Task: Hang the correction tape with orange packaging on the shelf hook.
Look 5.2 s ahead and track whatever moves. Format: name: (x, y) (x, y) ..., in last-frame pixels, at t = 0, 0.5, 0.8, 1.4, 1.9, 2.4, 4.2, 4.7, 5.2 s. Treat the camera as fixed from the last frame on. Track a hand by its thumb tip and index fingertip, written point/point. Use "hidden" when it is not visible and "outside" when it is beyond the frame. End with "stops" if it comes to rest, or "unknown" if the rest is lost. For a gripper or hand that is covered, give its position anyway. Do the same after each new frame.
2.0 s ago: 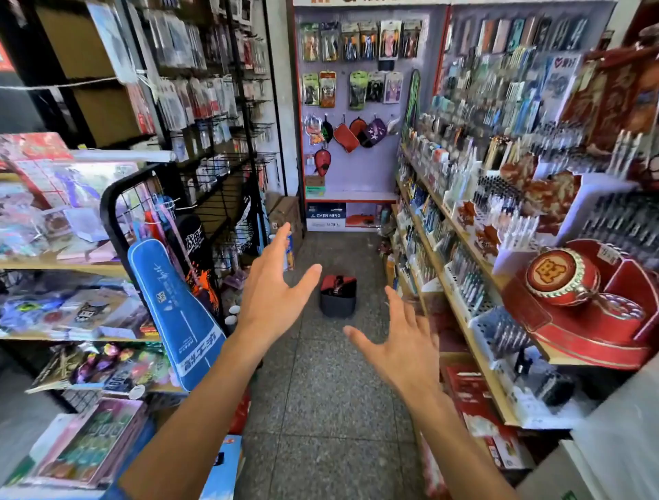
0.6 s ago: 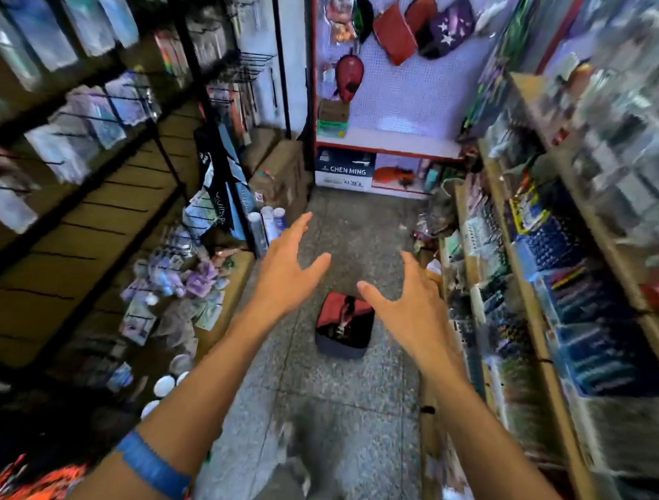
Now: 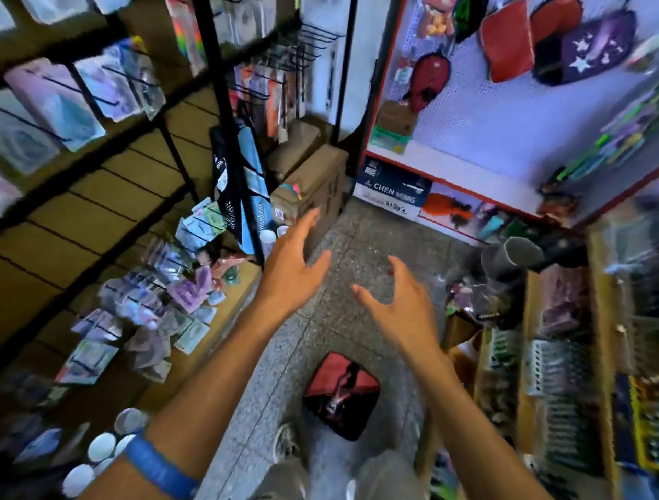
left hand: (327, 254)/(316, 213) (288, 208)/(265, 188) (242, 221)/(214, 205) (81, 211)/(50, 195) (79, 210)/(50, 210) (135, 278)/(122, 275) (218, 300)/(201, 294) (217, 293)/(201, 289) (214, 292)/(203, 289)
right hand: (355, 283)/(390, 253) (313, 202)/(317, 186) (279, 205)/(276, 189) (122, 203)/(132, 191) (126, 207)/(125, 197) (178, 283)/(168, 268) (229, 305)/(226, 289) (221, 277)/(224, 262) (226, 269)/(222, 262)

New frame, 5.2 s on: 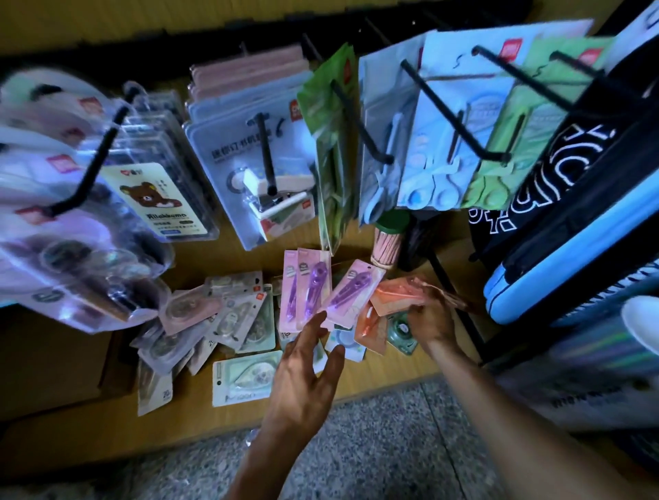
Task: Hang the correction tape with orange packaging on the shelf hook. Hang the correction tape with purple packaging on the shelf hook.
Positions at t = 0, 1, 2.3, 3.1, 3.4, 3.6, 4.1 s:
orange correction tape pack: (439, 293) (486, 384) outside outside stops
left hand: (339, 347)/(324, 312) outside/(497, 446) unknown
right hand: (410, 303)/(412, 284) outside unknown

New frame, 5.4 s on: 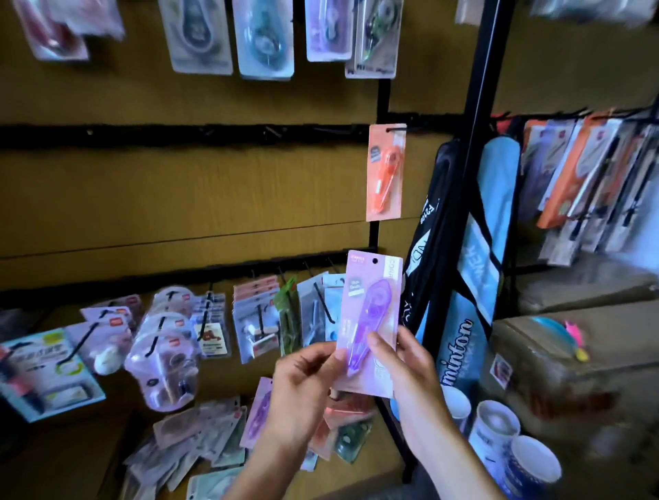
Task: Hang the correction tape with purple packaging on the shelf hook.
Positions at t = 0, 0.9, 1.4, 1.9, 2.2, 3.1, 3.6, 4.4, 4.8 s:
orange correction tape pack: (348, 409) (348, 409) (348, 409) (348, 409) (348, 409) (343, 400) (344, 412) (396, 229) (428, 165)
purple correction tape pack: (368, 323) (313, 404) (351, 243) (315, 290) (276, 465) (287, 404) stops
left hand: (345, 355)/(357, 359) (300, 432)/(308, 434) (327, 288)/(336, 285) (297, 337)/(306, 335) outside/(270, 499) (277, 422)/(270, 419) (318, 415)/(321, 417) (380, 294)/(397, 293) (372, 290)/(382, 281)
right hand: (364, 340)/(363, 328) (330, 417)/(327, 419) (369, 264)/(361, 261) (369, 324)/(360, 327) (342, 434)/(336, 440) (330, 414)/(331, 416) (351, 437)/(347, 436) (366, 263)/(400, 245) (404, 180)/(448, 156)

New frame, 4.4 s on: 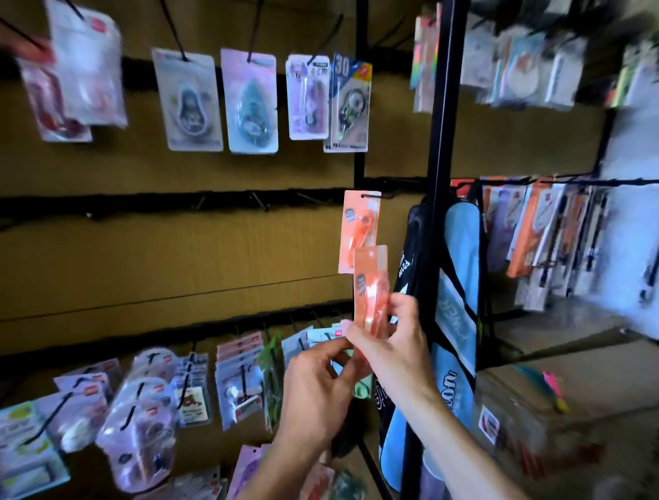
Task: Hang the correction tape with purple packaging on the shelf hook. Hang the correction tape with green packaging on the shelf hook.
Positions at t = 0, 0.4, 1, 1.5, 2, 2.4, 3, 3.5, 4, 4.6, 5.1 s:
orange correction tape pack: (371, 292) (397, 230) (401, 232) (377, 229) (360, 234) stops
orange correction tape pack: (317, 482) (317, 482) (317, 482) (317, 482) (317, 482) (317, 482) (307, 490) (331, 463) (354, 402) (403, 261) (398, 234)
left hand: (359, 355)/(374, 355) (352, 350)/(361, 342) (338, 373)/(349, 366) (324, 378)/(332, 370) (288, 434)/(297, 426) outside/(294, 497) outside (314, 491)/(313, 477) (342, 448)/(349, 434) (356, 368)/(356, 330) (339, 376)/(346, 355)
right hand: (344, 325)/(376, 306) (377, 244)/(415, 223) (380, 244)/(420, 226) (357, 242)/(392, 226) (351, 289)/(370, 280) outside outside outside (329, 430)/(363, 398) (377, 281)/(419, 249) (381, 256)/(412, 225)

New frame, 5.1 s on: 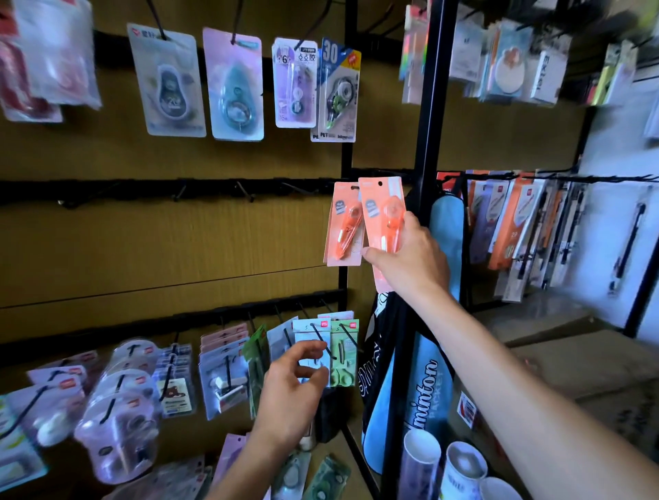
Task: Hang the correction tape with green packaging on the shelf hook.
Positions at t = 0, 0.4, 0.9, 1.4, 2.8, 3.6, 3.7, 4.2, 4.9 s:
orange correction tape pack: (385, 227) (388, 229) (363, 225) (365, 220) stops
purple correction tape pack: (255, 461) (255, 461) (255, 461) (255, 461) (242, 451) (303, 426) (301, 391) (327, 274) (325, 239)
left hand: (324, 367)/(332, 346) (326, 382)/(333, 366) (301, 382)/(308, 367) (234, 464)/(241, 450) outside (293, 489)/(305, 467) (293, 458)/(305, 440) (286, 409)/(275, 343) (257, 403)/(250, 354)
right hand: (368, 249)/(399, 218) (368, 249)/(398, 216) (343, 243)/(373, 217) (333, 351)/(350, 335) (244, 492)/(240, 490) (272, 481)/(304, 444) (267, 445)/(301, 408) (292, 295)/(337, 260) (296, 260)/(341, 225)

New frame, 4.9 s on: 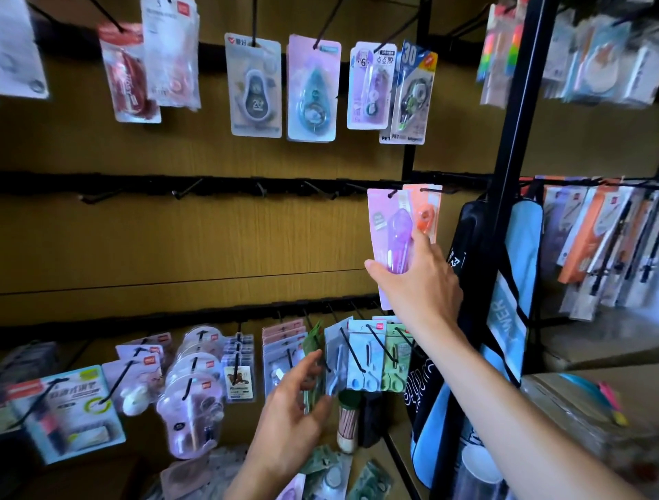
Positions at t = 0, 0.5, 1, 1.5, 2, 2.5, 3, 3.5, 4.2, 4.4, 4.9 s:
purple correction tape pack: (392, 239) (365, 227) (364, 237) (364, 237) (364, 237) (364, 237) (364, 237) (364, 237) hidden hidden hidden
purple correction tape pack: (292, 489) (292, 489) (292, 489) outside outside (368, 485) (407, 318) (397, 221) (365, 231) (361, 226) (361, 226)
left hand: (329, 396)/(322, 347) (295, 395)/(296, 351) (263, 479)/(261, 448) outside outside (361, 485)/outside (378, 348)/(399, 346) (321, 351)/(333, 342) (315, 364)/(324, 357) (285, 373)/(295, 365) (266, 491)/(272, 479)
right hand: (372, 258)/(417, 225) (339, 256)/(378, 240) (313, 489)/(309, 479) outside outside outside (373, 357)/(415, 316) (368, 257)/(419, 205) (344, 267)/(375, 217) (357, 272)/(380, 243) (341, 492)/(338, 480)

